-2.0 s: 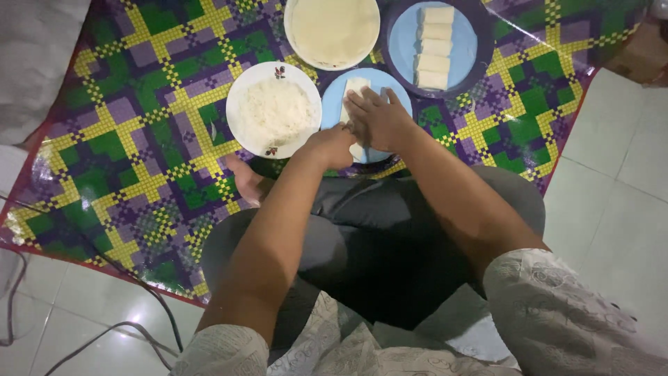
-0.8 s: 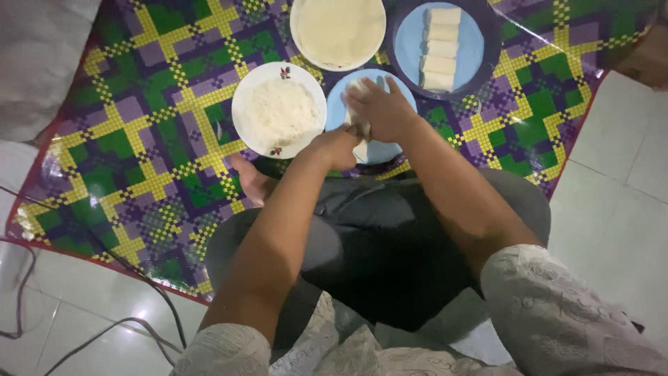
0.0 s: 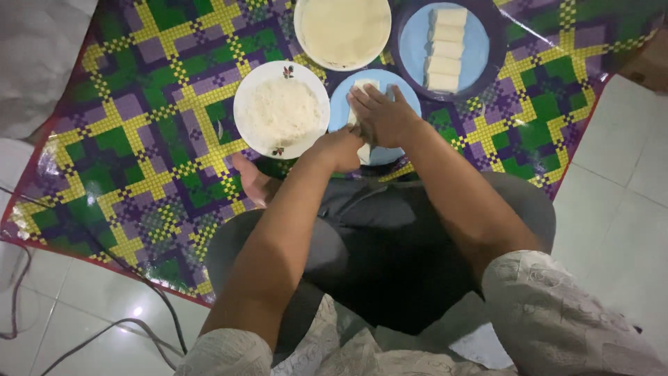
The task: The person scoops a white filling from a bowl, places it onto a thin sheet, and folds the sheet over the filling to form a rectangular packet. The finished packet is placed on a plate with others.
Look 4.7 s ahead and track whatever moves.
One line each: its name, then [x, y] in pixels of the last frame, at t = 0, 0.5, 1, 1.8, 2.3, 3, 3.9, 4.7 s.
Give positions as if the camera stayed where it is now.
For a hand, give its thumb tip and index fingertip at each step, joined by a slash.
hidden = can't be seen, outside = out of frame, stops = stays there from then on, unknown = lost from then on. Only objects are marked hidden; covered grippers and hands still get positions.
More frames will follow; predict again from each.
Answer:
left hand: [356, 157]/[363, 141] [360, 171]/[365, 137] [349, 165]/[365, 136] [347, 154]/[361, 138] [354, 157]/[361, 145] [352, 153]/[353, 151] [354, 143]/[353, 135] [361, 144]/[356, 138]
right hand: [365, 130]/[351, 101] [380, 107]/[357, 78] [393, 98]/[377, 63] [408, 154]/[391, 119] [409, 130]/[393, 79] [392, 138]/[376, 104] [377, 151]/[371, 129] [367, 141]/[365, 133]

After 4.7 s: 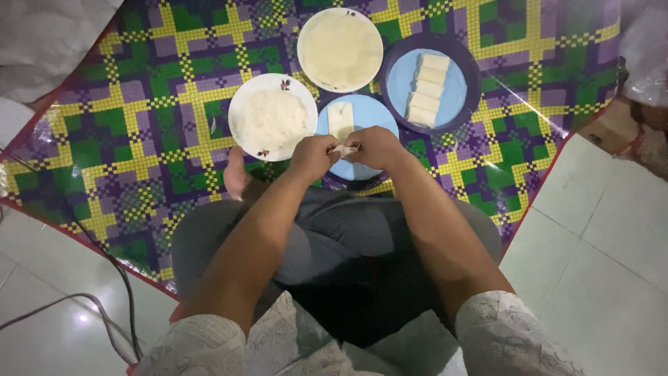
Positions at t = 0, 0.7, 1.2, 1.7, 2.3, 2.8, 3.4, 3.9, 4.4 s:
left hand: [341, 157]/[338, 151] [339, 154]/[339, 146] [337, 154]/[338, 152] [336, 151]/[340, 140] [338, 148]/[328, 139] [333, 145]/[328, 138] [342, 166]/[343, 147] [341, 160]/[337, 155] [338, 152]/[339, 144]
right hand: [347, 155]/[347, 147] [351, 153]/[352, 150] [356, 153]/[356, 151] [349, 153]/[358, 138] [353, 142]/[353, 142] [350, 148]/[350, 143] [353, 148]/[356, 149] [344, 158]/[352, 148] [355, 147]/[352, 138]

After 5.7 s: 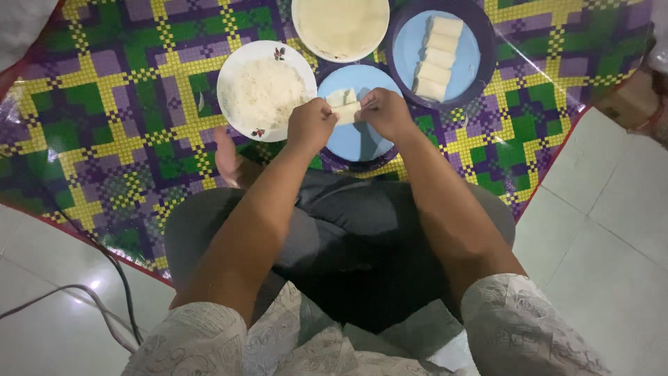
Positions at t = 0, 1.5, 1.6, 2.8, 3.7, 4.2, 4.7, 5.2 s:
left hand: [337, 115]/[330, 114] [333, 122]/[329, 109] [332, 122]/[329, 109] [331, 118]/[332, 110] [334, 113]/[335, 103] [336, 116]/[333, 118] [337, 119]/[339, 115] [340, 85]/[334, 85]
right hand: [360, 116]/[361, 108] [353, 114]/[358, 104] [356, 112]/[359, 104] [360, 108]/[357, 102] [358, 106]/[361, 101] [360, 105]/[362, 102] [356, 106]/[362, 102] [353, 87]/[358, 81]

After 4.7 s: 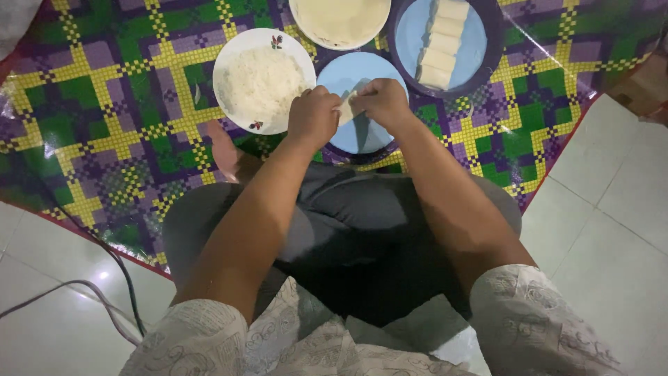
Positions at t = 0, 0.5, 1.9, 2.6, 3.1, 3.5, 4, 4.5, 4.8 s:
pale filled spring roll wrapper: [348, 107] [345, 89] [343, 90] [346, 87] [346, 61] [341, 53] [335, 48] stops
left hand: [337, 113]/[338, 109] [339, 78]/[332, 78] [341, 82]/[342, 73] [332, 77]/[336, 69] [338, 62]/[332, 42] [333, 54]/[323, 29] [327, 53]/[317, 27] stops
right hand: [356, 99]/[362, 95] [353, 80]/[358, 74] [348, 80]/[352, 76] [352, 76]/[351, 75] [358, 58]/[360, 44] [354, 61]/[359, 36] [354, 52]/[367, 47] [354, 53]/[356, 53] [354, 54]/[365, 40]

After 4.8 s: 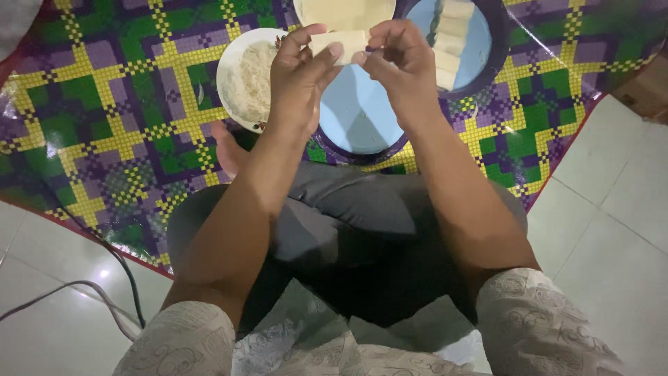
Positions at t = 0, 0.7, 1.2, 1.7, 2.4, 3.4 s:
pale filled spring roll wrapper: [339, 47] [325, 51] [332, 50] [337, 54] [349, 56] [353, 73]
left hand: [334, 50]/[323, 28] [321, 54]/[312, 28] [324, 50]/[313, 25] [330, 55]/[326, 16] [354, 68]/[352, 36] [360, 77]/[366, 47]
right hand: [361, 54]/[372, 40] [427, 40]/[421, 46] [445, 65]/[438, 64] [422, 55]/[420, 62] [387, 58]/[386, 48] [358, 80]/[372, 69]

